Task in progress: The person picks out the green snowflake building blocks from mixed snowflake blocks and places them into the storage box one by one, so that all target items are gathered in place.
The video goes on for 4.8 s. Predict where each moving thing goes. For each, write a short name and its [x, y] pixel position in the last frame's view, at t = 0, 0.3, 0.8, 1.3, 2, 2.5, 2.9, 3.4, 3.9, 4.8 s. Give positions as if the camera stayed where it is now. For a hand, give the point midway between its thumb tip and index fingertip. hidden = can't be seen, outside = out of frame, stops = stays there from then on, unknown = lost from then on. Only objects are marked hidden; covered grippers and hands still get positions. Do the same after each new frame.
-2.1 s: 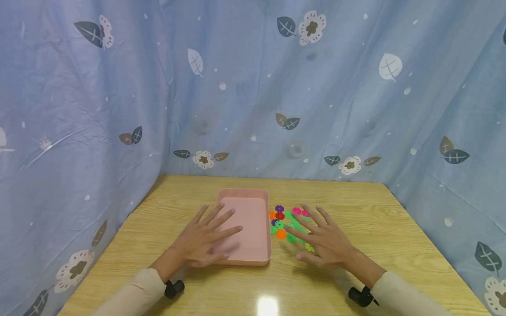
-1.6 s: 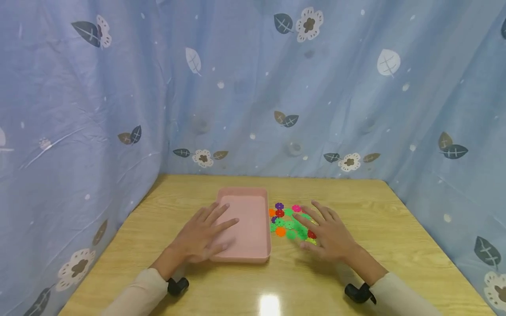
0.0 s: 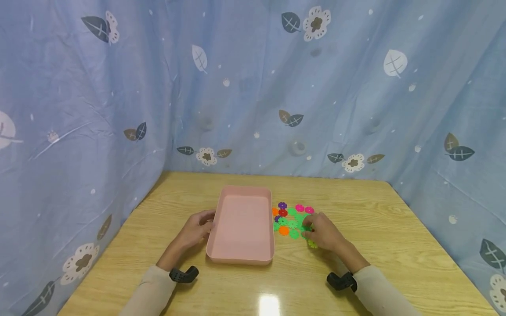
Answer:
green snowflake block: hidden hidden [293, 221] [276, 214] [257, 208] [244, 208] [238, 213] [235, 215] [230, 215] [226, 216]
right hand: [304, 232] [303, 232] [296, 220] [278, 212] [259, 206] [246, 207] [241, 211] [236, 212] [232, 213] [229, 214]

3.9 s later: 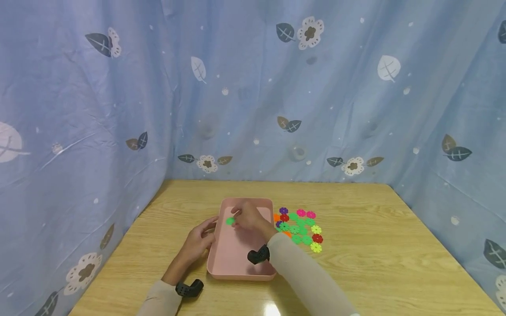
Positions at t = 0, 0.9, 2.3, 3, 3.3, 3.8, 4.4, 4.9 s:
green snowflake block: [278, 231] [278, 231] [278, 231] [278, 231] [276, 230] [277, 230] [272, 210] [252, 210]
right hand: [233, 218] [230, 220] [267, 207] [277, 229] [277, 234] [279, 228] [275, 211] [254, 209]

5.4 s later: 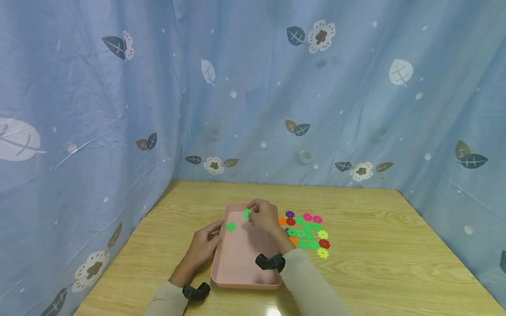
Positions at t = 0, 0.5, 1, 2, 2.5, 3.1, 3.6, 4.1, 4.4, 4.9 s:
green snowflake block: [247, 214] [243, 224] [242, 227] stops
green snowflake block: [293, 233] [293, 233] [293, 233] [293, 233] [293, 233] [293, 233] [293, 233] [292, 232] [293, 230] [284, 222]
right hand: [249, 213] [245, 222] [245, 224] [244, 220] [258, 213] [274, 213] [292, 227] [294, 235] [294, 235] [285, 222]

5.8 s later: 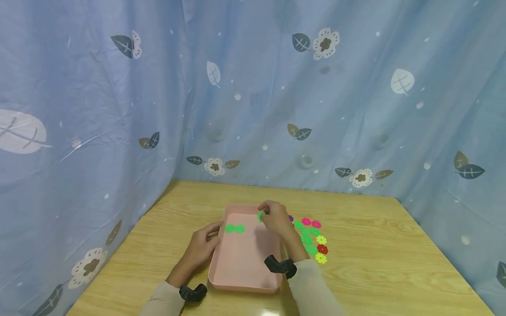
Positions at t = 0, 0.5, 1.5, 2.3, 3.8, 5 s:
green snowflake block: [261, 216] [250, 217] [250, 228] stops
right hand: [261, 214] [250, 215] [251, 226] [252, 229] [254, 219] [286, 220]

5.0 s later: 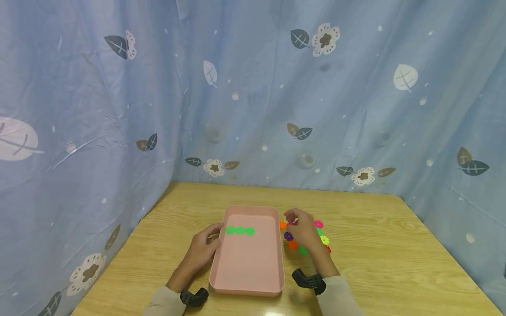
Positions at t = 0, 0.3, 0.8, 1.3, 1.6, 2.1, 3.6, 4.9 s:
green snowflake block: [301, 240] [301, 240] [301, 240] [300, 239] [302, 238] [299, 232] [263, 224] [260, 233]
right hand: [287, 222] [295, 225] [303, 237] [303, 242] [303, 240] [299, 231] [264, 223] [263, 230]

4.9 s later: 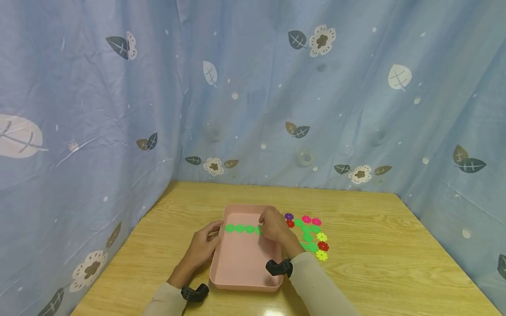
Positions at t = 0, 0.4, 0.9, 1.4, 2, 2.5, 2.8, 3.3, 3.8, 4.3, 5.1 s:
right hand: [263, 228] [266, 231] [260, 225] [265, 217] [277, 213] [290, 212] [296, 212] [298, 216] [302, 223] [301, 224] [299, 221]

